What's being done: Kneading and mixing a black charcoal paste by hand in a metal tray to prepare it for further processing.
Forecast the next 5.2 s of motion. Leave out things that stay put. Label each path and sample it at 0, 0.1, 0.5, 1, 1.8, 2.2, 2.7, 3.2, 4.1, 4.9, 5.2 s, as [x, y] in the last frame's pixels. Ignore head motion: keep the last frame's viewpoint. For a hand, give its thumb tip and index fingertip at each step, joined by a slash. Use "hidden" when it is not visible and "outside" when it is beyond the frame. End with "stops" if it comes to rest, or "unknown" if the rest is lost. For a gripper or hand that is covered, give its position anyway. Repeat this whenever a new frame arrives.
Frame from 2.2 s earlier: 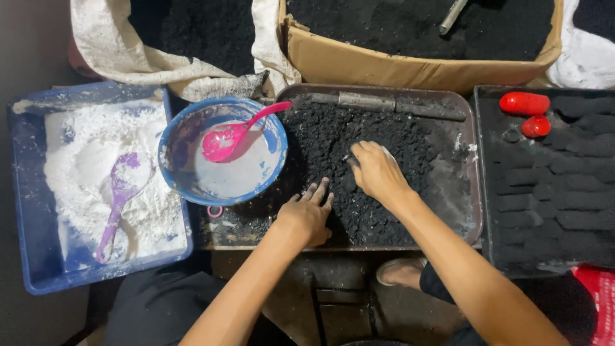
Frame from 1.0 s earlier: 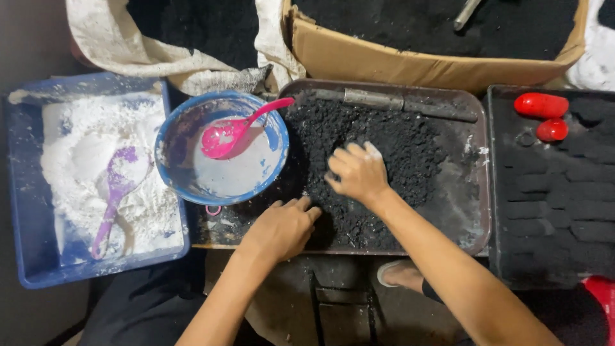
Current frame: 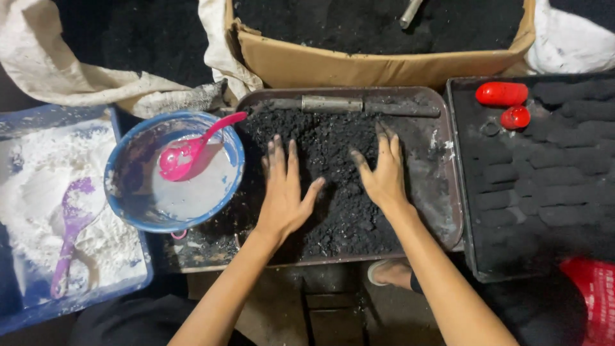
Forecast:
black charcoal paste: [332, 178] [336, 178] [319, 175] [322, 175] [320, 172] [315, 173] [324, 178] [329, 183] [323, 190] [322, 183] [319, 185]
left hand: [324, 181]/[292, 140] [336, 180]/[309, 142] [300, 166]/[285, 142] [327, 195]/[323, 164] [313, 188]/[320, 170] [317, 201]/[322, 190] [302, 178]/[307, 167] [306, 181]/[310, 169] [296, 206]/[303, 182] [291, 221]/[305, 202] [288, 219]/[306, 200]
right hand: [354, 150]/[377, 129] [347, 157]/[368, 130] [311, 184]/[327, 154] [313, 184]/[332, 174] [323, 163]/[331, 154] [335, 199]/[330, 181] [376, 137]/[390, 126] [365, 153]/[371, 148] [340, 171]/[331, 170] [337, 171]/[336, 160] [330, 164]/[325, 145]

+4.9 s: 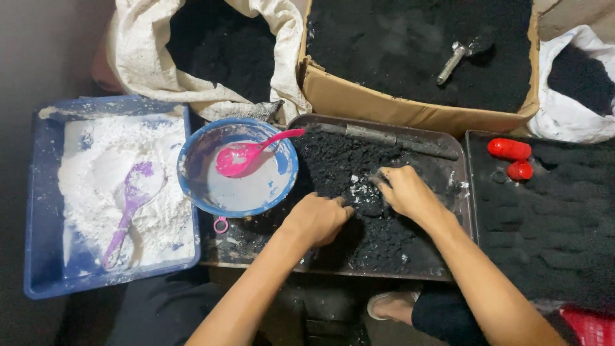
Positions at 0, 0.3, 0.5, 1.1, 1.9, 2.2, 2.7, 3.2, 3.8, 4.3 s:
left hand: [334, 227]/[347, 212] [331, 225]/[346, 211] [331, 226]/[345, 212] [325, 225]/[335, 215] [330, 226]/[335, 215] [330, 225]/[337, 213] [330, 225]/[337, 211] [330, 224]/[339, 211] [295, 241]/[295, 236] [302, 226]/[308, 213]
right hand: [380, 188]/[378, 180] [371, 183]/[368, 167] [354, 189]/[357, 171] [353, 170]/[351, 152] [406, 261]/[405, 241] [392, 199]/[388, 198] [373, 186]/[365, 178] [373, 181]/[364, 166] [334, 265]/[313, 238] [372, 240]/[365, 229]

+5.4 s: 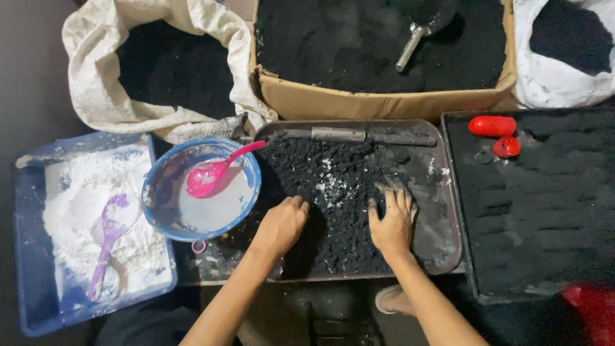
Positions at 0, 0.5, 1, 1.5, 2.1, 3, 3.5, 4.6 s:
black charcoal paste: [336, 200] [340, 200] [336, 203] [341, 203] [353, 204] [361, 200] stops
left hand: [299, 215]/[301, 213] [314, 187]/[306, 199] [312, 202]/[301, 198] [308, 156]/[281, 139] [359, 213]/[338, 176] [366, 197]/[345, 198] [372, 188]/[358, 178] [390, 201]/[351, 159]

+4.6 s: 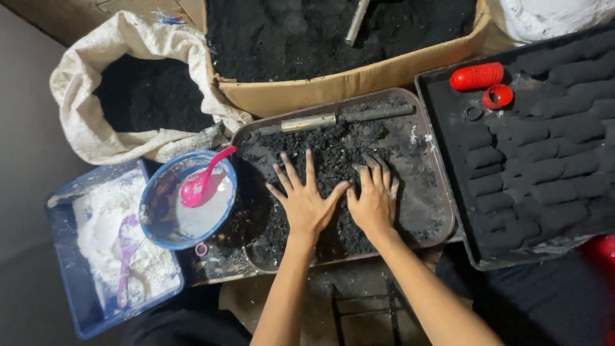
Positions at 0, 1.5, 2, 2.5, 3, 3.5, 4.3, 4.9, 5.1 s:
left hand: [349, 185]/[307, 150] [322, 186]/[321, 182] [335, 165]/[325, 178] [353, 189]/[349, 148] [334, 163]/[324, 171] [315, 157]/[311, 169] [325, 170]/[318, 161] [324, 181]/[315, 167] [324, 221]/[318, 178]

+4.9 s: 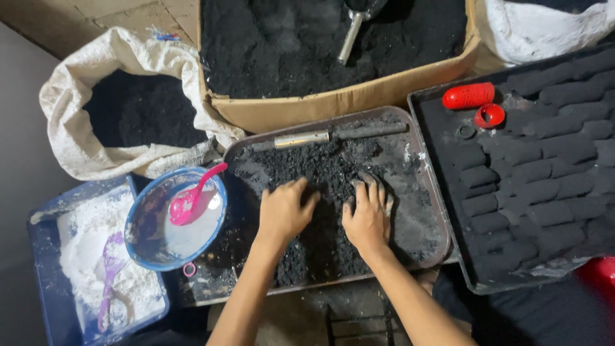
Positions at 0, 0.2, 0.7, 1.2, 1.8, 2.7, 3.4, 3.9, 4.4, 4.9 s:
black charcoal paste: [325, 204] [320, 203] [314, 203] [293, 210] [292, 206] [292, 203] [293, 203] [294, 203] [297, 198] [284, 202]
left hand: [317, 199]/[309, 185] [316, 241]/[311, 197] [293, 245]/[291, 211] [273, 241]/[272, 217] [261, 244]/[249, 224] [265, 248]/[254, 233] [258, 248]/[259, 241] [252, 244]/[254, 237] [258, 247]/[258, 233] [259, 247]/[258, 231]
right hand: [348, 204]/[355, 187] [348, 204]/[353, 183] [345, 167]/[357, 152] [319, 197]/[317, 192] [257, 214]/[269, 205] [263, 221]/[266, 206] [253, 206]/[245, 196] [272, 225]/[268, 219] [266, 201]/[259, 198] [286, 218]/[280, 177]

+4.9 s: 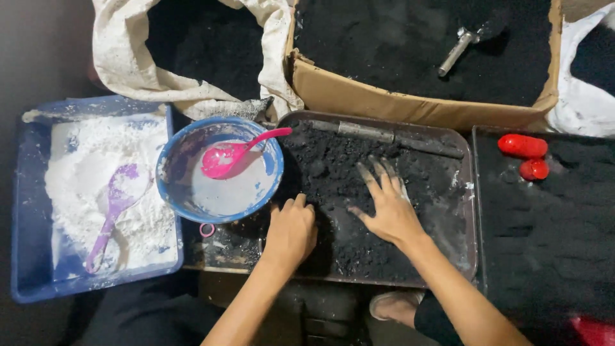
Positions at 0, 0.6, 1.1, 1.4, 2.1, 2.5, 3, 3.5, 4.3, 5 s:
black charcoal paste: [354, 192] [351, 193] [349, 193] [353, 193] [351, 192] [357, 195] [349, 192] [351, 192] [344, 193] [341, 189]
left hand: [309, 231]/[308, 213] [314, 242]/[311, 217] [314, 232]/[310, 208] [317, 240]/[313, 211] [321, 243]/[315, 213] [319, 253]/[312, 217] [320, 256]/[315, 210] stops
right hand: [349, 209]/[359, 166] [329, 202]/[344, 200] [340, 196]/[350, 194] [341, 230]/[348, 222] [329, 200]/[334, 190] [328, 229]/[329, 213] [371, 175]/[378, 166] [341, 197]/[355, 201] [336, 216]/[342, 212] [336, 177]/[345, 179]

